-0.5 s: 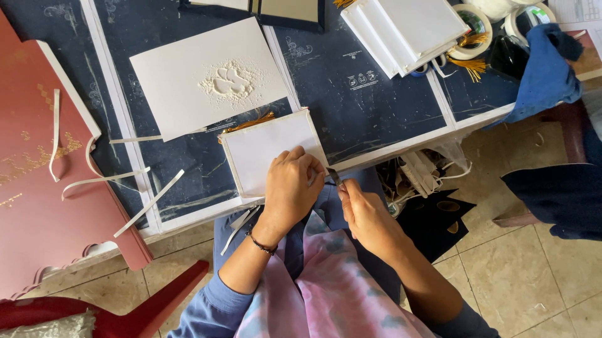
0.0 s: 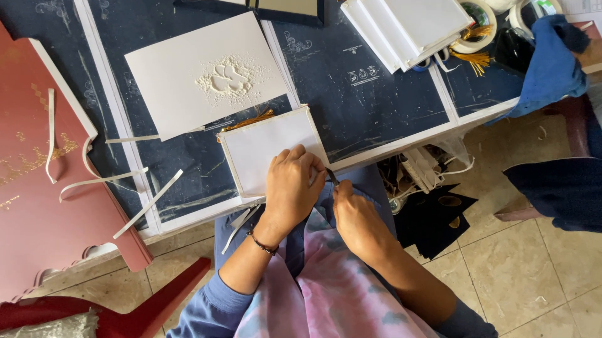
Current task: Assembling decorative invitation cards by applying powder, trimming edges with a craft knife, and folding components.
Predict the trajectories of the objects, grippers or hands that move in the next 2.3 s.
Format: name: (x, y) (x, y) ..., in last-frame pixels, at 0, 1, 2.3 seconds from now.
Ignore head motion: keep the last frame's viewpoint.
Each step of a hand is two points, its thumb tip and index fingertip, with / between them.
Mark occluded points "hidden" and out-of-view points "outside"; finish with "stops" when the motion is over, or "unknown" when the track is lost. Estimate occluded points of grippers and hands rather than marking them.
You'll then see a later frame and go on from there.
pink craft knife: (336, 183) (335, 179) (362, 177)
white tape backing strip: hidden (289, 189) (265, 184)
left hand: (322, 174)/(317, 175) (270, 183)/(272, 184) (206, 216)/(215, 194)
right hand: (336, 197)/(339, 197) (336, 198)/(345, 192) (348, 187)/(348, 184)

